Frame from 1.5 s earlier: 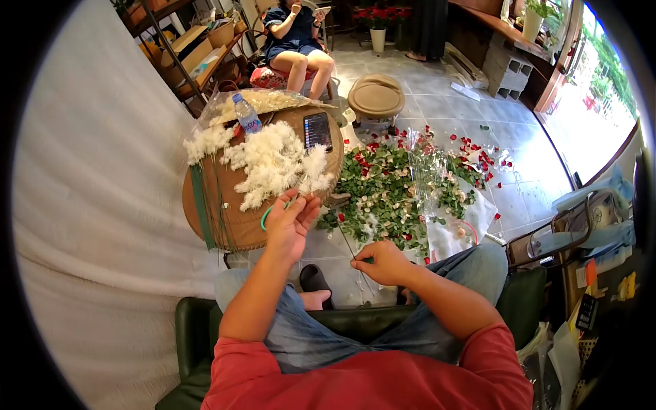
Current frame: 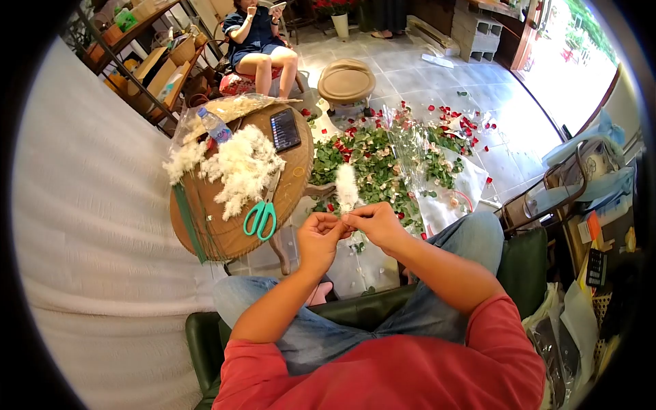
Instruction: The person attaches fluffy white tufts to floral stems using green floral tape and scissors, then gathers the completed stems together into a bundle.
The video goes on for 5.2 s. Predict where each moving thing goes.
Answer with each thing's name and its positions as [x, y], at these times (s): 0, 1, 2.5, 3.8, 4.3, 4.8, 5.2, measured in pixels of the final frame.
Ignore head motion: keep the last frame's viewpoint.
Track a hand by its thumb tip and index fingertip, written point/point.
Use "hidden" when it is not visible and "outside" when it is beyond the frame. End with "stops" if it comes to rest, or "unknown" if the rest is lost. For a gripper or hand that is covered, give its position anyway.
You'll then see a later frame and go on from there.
green floral tape roll: hidden [356, 228] [377, 234] [354, 257] [345, 253] [335, 248] [331, 253]
fluffy white tuft: [346, 187] [350, 181] [360, 189] [353, 205] [357, 206] [376, 223] [376, 230]
thin green wire stem: [355, 256] [353, 260] [340, 277] [339, 252] [336, 251] [342, 266] [337, 265]
left hand: [342, 219]/[339, 217] [340, 224]/[340, 216] [334, 230]/[332, 229] [338, 255]/[337, 250] [334, 253]/[336, 251] [340, 267]/[339, 265] [334, 264]/[333, 263]
right hand: [345, 217]/[343, 221] [346, 208]/[343, 216] [361, 239]/[370, 228] [342, 240]/[340, 240] [341, 239]/[335, 242] [344, 253]/[327, 242] [339, 252]/[327, 238]

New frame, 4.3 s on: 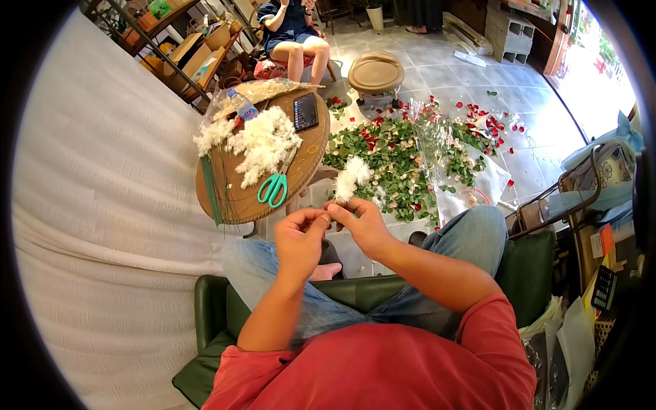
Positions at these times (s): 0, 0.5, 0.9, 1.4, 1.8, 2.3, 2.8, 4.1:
green floral tape roll: [334, 218] [324, 211] [321, 217] [323, 214] [320, 221] [320, 222] [315, 226] [312, 248]
fluffy white tuft: [352, 177] [365, 194] [363, 199] [342, 179] [352, 186] [332, 180] [342, 191] [314, 201]
thin green wire stem: [328, 217] [329, 230] [324, 227] [321, 228] [319, 269] [313, 243] [319, 250] [320, 258]
left hand: [324, 217]/[327, 216] [327, 230]/[326, 228] [320, 225]/[318, 224] [320, 229]/[316, 227] [321, 233]/[328, 238] [314, 244]/[314, 241] [321, 249]/[318, 245] [322, 262]/[325, 262]
right hand: [333, 206]/[330, 211] [330, 217]/[319, 206] [327, 216]/[320, 203] [330, 214]/[320, 211] [326, 222]/[312, 212] [328, 228]/[312, 214] [325, 230]/[308, 217] [323, 248]/[314, 245]

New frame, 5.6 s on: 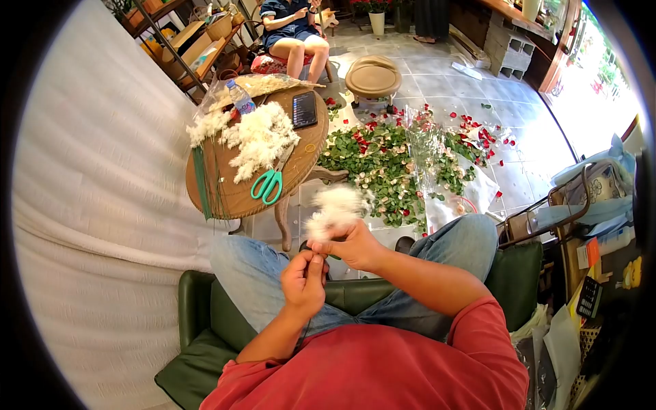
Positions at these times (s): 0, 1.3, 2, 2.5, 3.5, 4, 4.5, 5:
teal-handled scissors: [271, 180] [273, 178] [280, 237] [285, 234] [319, 300] [321, 294] [301, 275] [294, 287]
fluffy white tuft: [336, 210] [328, 196] [320, 190] [306, 185] [325, 190] [323, 187] [335, 177] [350, 160]
thin green wire stem: [315, 256] [322, 255] [311, 271] [306, 264] [321, 253] [323, 253] [319, 252] [327, 235]
left hand: [318, 256]/[324, 261] [268, 190]/[261, 182] [311, 244]/[299, 235] [311, 234]/[292, 231] [326, 315]/[332, 311] [329, 303]/[333, 302] [320, 284]/[309, 273] [311, 290]/[301, 279]
right hand: [316, 247]/[315, 248] [318, 233]/[315, 236] [318, 228]/[312, 222] [319, 236]/[321, 235] [326, 224]/[324, 228] [326, 225]/[325, 228] [330, 214]/[327, 216] [338, 202]/[336, 206]

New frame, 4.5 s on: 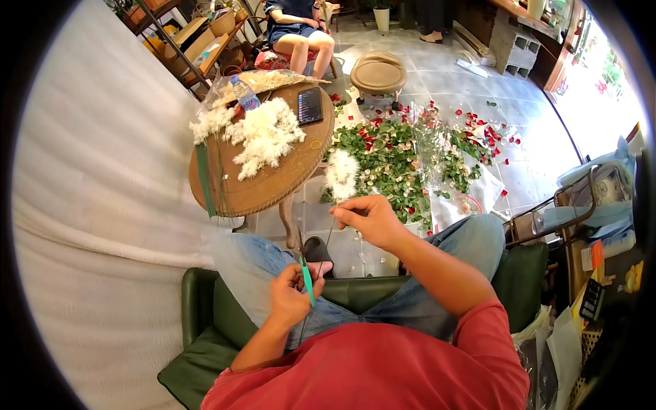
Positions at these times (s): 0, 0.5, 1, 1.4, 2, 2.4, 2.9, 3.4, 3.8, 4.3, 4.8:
teal-handled scissors: [306, 275] [299, 287] [293, 291] [229, 266] [199, 180] [264, 189] stops
green floral tape roll: hidden [359, 214] [375, 200] [370, 207] [362, 209] [360, 211] [360, 211] hidden hidden hidden hidden
fluffy white tuft: [341, 174] [356, 157] [402, 143] [244, 77] [208, 116] [208, 116] [208, 116] hidden hidden hidden hidden
thin green wire stem: [325, 251] [334, 235] [346, 225] hidden hidden hidden hidden hidden hidden hidden hidden
thin green wire stem: hidden hidden hidden hidden hidden hidden hidden [210, 215] [198, 206] [342, 233] [321, 214]
left hand: [326, 283]/[315, 272] [317, 289]/[307, 279] [315, 295]/[305, 286] [252, 261]/[241, 258] [212, 182]/[204, 189] [260, 198]/[253, 187] [197, 204]/[196, 208] [207, 208]/[206, 212] [188, 205]/[188, 211] [336, 264]/[330, 259] [319, 193]/[325, 190]
right hand: [337, 213]/[334, 215] [345, 201]/[342, 205] [369, 176]/[364, 179] [358, 184]/[352, 184] [351, 193]/[348, 192] [348, 198]/[345, 196] [348, 197]/[345, 196] [347, 198]/[345, 198] [346, 199]/[344, 200] [349, 198]/[348, 200] [325, 218]/[328, 218]

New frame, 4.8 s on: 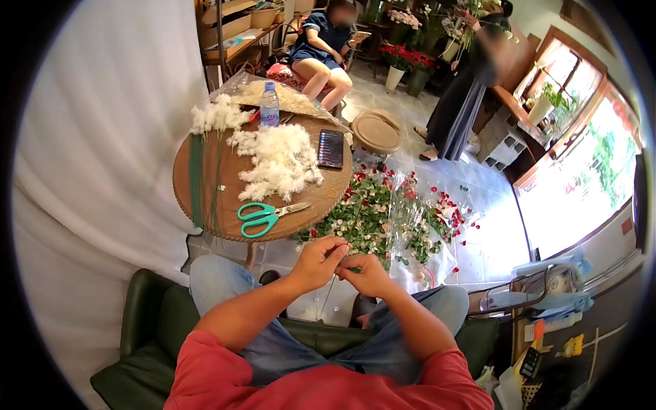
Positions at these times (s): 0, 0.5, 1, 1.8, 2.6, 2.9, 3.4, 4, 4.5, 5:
green floral tape roll: hidden hidden hidden [316, 199] [325, 225] [328, 229] [365, 218] [380, 224] [391, 229] hidden
thin green wire stem: [336, 269] [305, 215] [299, 219] [278, 197] [285, 209] [300, 213] [313, 232] [320, 228] [330, 241] [340, 244]
fluffy white tuft: hidden hidden [316, 175] [302, 162] [318, 190] [322, 195] [374, 182] [358, 212] [404, 198] [389, 206]
left hand: [346, 250]/[349, 248] [300, 229]/[302, 225] [297, 231]/[298, 228] [293, 212]/[291, 206] [302, 216]/[303, 215] [309, 222]/[311, 229] [328, 244]/[327, 242] [342, 240]/[340, 243] [347, 248]/[348, 243] [343, 239]/[348, 237]
right hand: [338, 272]/[338, 272] [323, 159]/[329, 156] [323, 164]/[330, 165] [306, 178]/[304, 178] [313, 209]/[314, 211] [315, 214]/[318, 216] [362, 196]/[361, 196] [349, 228]/[351, 233] [394, 208]/[390, 208] [376, 220]/[374, 222]

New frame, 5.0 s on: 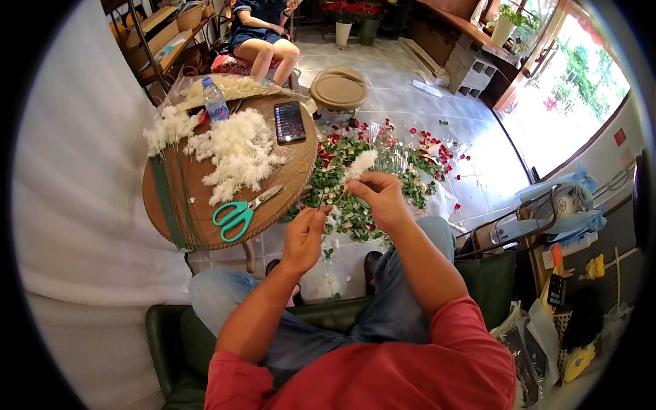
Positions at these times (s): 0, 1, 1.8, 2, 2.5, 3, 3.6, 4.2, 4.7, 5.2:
thin green wire stem: [321, 220] [325, 229] [328, 227] [329, 226] [325, 228] stops
fluffy white tuft: [361, 165] [357, 174] [354, 178] [350, 179] [333, 178] [338, 179] [345, 182] [334, 180] [337, 178] [343, 174]
left hand: [322, 215]/[328, 210] [327, 218]/[333, 212] [329, 223]/[330, 203] [329, 222]/[330, 204] [322, 216]/[326, 218] [323, 216]/[330, 227] [325, 219]/[324, 214] [321, 217]/[321, 219] [321, 214]/[320, 214] [325, 217]/[324, 218]
right hand: [350, 184]/[349, 187] [345, 194]/[346, 194] [343, 197]/[343, 199] [341, 201]/[342, 201] [337, 206]/[337, 202] [329, 212]/[334, 206] [328, 211]/[328, 211] [324, 211]/[324, 211] [322, 210]/[321, 210] [330, 203]/[329, 205]

